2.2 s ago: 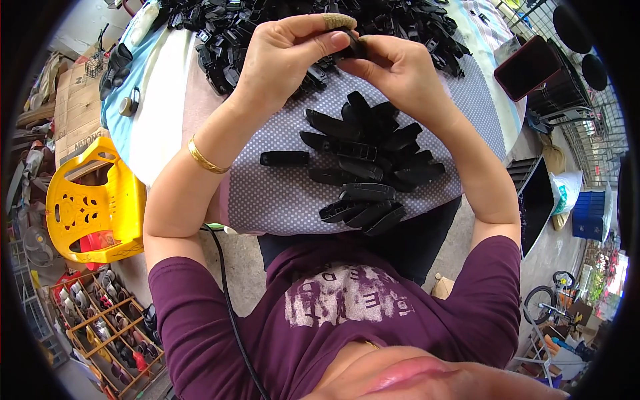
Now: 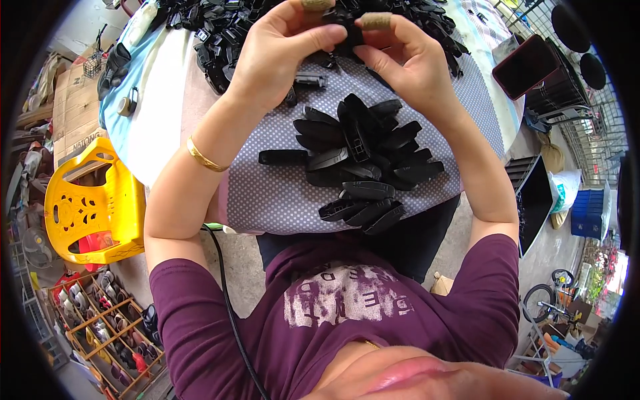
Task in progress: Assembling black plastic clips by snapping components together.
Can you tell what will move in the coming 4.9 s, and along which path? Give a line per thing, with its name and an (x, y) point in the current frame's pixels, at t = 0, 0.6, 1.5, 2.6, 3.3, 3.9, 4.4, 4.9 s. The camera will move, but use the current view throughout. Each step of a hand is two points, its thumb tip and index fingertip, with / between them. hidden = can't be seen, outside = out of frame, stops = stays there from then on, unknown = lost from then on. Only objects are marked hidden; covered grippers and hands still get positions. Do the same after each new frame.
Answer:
black plastic clip: (346, 30) (350, 32) (389, 119) (366, 110) stops
black plastic clip: hidden hidden hidden (368, 44) (358, 41) (357, 43) (406, 133) (405, 134)
left hand: (330, 38)/(329, 13) (340, 37)/(340, 11) (399, 116)/(410, 96) (362, 51)/(359, 31) (350, 40)/(352, 20) (343, 36)/(355, 19) (378, 134)/(398, 107) (327, 73)/(326, 56)
right hand: (361, 52)/(356, 27) (359, 53)/(358, 23) (428, 51)/(423, 34) (413, 20)/(403, 11) (364, 39)/(360, 30) (350, 61)/(353, 44) (399, 30)/(394, 18) (387, 7)/outside

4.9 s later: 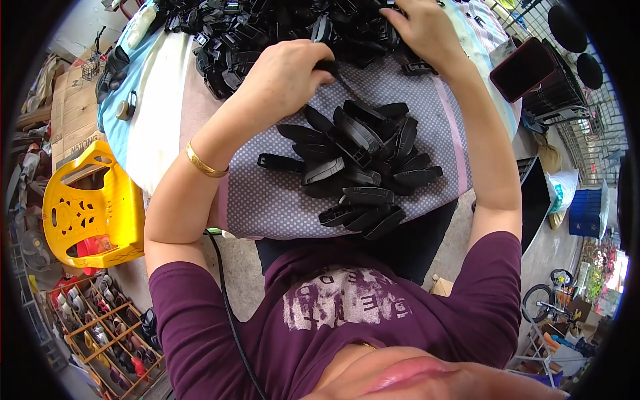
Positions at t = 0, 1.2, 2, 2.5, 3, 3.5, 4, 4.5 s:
black plastic clip: (328, 67) (331, 22) (331, 37) (331, 47) (349, 48) (345, 124) (341, 185) (341, 185)
black plastic clip: hidden hidden hidden hidden hidden hidden (336, 66) (337, 35)
left hand: (326, 78)/(325, 61) (316, 30)/(324, 15) (331, 27)/(349, 11) (332, 33)/(322, 14) (340, 42)/(339, 8) (372, 156)/(400, 119) (285, 86)/(298, 65) (328, 46)/(320, 31)
right hand: (386, 11)/outside (347, 40)/(344, 18) (332, 61)/(333, 46) (328, 59)/(334, 33) (333, 48)/(327, 29) (324, 100)/(312, 81) (352, 75)/(332, 54) (352, 35)/(339, 21)

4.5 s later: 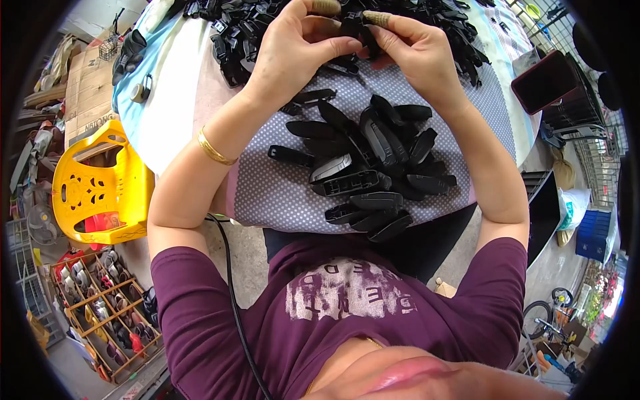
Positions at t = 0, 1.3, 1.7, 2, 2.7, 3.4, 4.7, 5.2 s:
black plastic clip: (357, 30) (338, 40) (322, 23) hidden hidden (390, 140) stops
black plastic clip: hidden hidden hidden hidden hidden (337, 42) (336, 50) (347, 108)
left hand: (347, 41)/(340, 25) (343, 55)/(342, 19) (324, 32)/(339, 21) (356, 46)/(365, 48) (366, 165)/(396, 142) (317, 46)/(328, 26) (333, 51)/(345, 24) (328, 78)/(344, 63)
right hand: (372, 31)/(359, 16) (336, 62)/(327, 45) (328, 68)/(323, 10) (313, 98)/(299, 20) (335, 98)/(318, 81) (358, 39)/(355, 29) (340, 74)/(341, 55) (353, 78)/(359, 69)

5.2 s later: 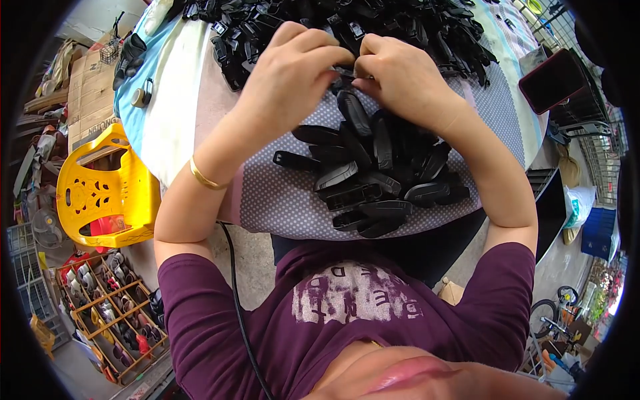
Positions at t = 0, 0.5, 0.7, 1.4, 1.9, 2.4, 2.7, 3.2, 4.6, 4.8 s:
black plastic clip: (345, 72) (359, 58) (350, 44) (345, 42) (344, 42) (351, 45) (349, 50) (405, 117) stops
left hand: (334, 80)/(351, 64) (324, 72)/(332, 61) (331, 49)/(331, 33) (332, 45)/(332, 22) (328, 46)/(329, 22) (326, 42)/(336, 17) (335, 48)/(346, 24) (350, 74)/(370, 60) (340, 28)/(344, 3) (342, 33)/(345, 11)
right hand: (360, 78)/(366, 69) (378, 50)/(358, 36) (367, 43)/(350, 30) (368, 42)/(355, 23) (371, 44)/(356, 28) (341, 71)/(346, 46) (350, 79)/(351, 53) (404, 8)/outside (371, 33)/(372, 16) (364, 43)/(367, 25)

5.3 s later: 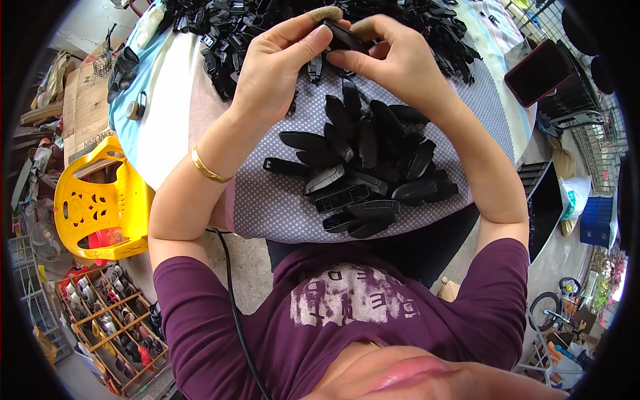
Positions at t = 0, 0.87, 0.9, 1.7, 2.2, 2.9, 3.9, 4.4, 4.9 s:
black plastic clip: (345, 37) (361, 165) stops
black plastic clip: hidden (338, 71) (336, 72) (339, 30) (336, 33) hidden (391, 126) stops
left hand: (325, 33)/(334, 13) (331, 71)/(348, 59) (329, 72)/(347, 59) (318, 35)/(324, 14) (324, 32)/(332, 14) (369, 89)/(385, 59) (335, 18)/(345, 7) (350, 23)/(358, 4) (350, 16)/outside
right hand: (336, 62)/(343, 36) (426, 44)/(420, 30) (428, 41)/(420, 25) (360, 32)/(350, 24) (346, 39)/(345, 29) (418, 25)/(411, 8) (377, 29)/(369, 4) (370, 29)/(367, 3) (356, 48)/(355, 30)

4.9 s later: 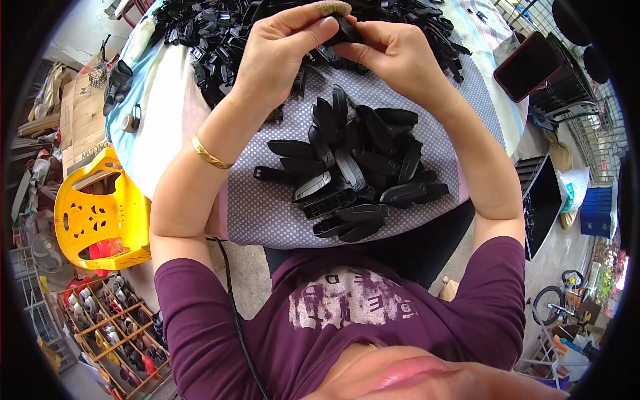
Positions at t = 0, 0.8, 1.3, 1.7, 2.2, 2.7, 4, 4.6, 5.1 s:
black plastic clip: (345, 30) (394, 150) stops
black plastic clip: hidden (430, 69) (355, 28) (351, 28) (350, 26) (404, 117) stops
black plastic clip: hidden hidden hidden hidden hidden hidden (361, 22) (363, 20) (401, 126)
left hand: (334, 24)/(351, 5) (418, 82)/(423, 65) (346, 35)/(343, 20) (353, 39)/(351, 19) (330, 20)/(351, 5) (406, 134)/(423, 104) (343, 15)/(350, 3) (357, 25)/(374, 3) (366, 58)/(364, 41)
right hand: (343, 55)/(342, 36) (443, 30)/(442, 26) (373, 28)/(364, 22) (365, 33)/(364, 16) (344, 49)/(345, 37) (448, 56)/(455, 49) (357, 34)/(367, 20) (365, 43)/(363, 22) (438, 39)/(441, 32)

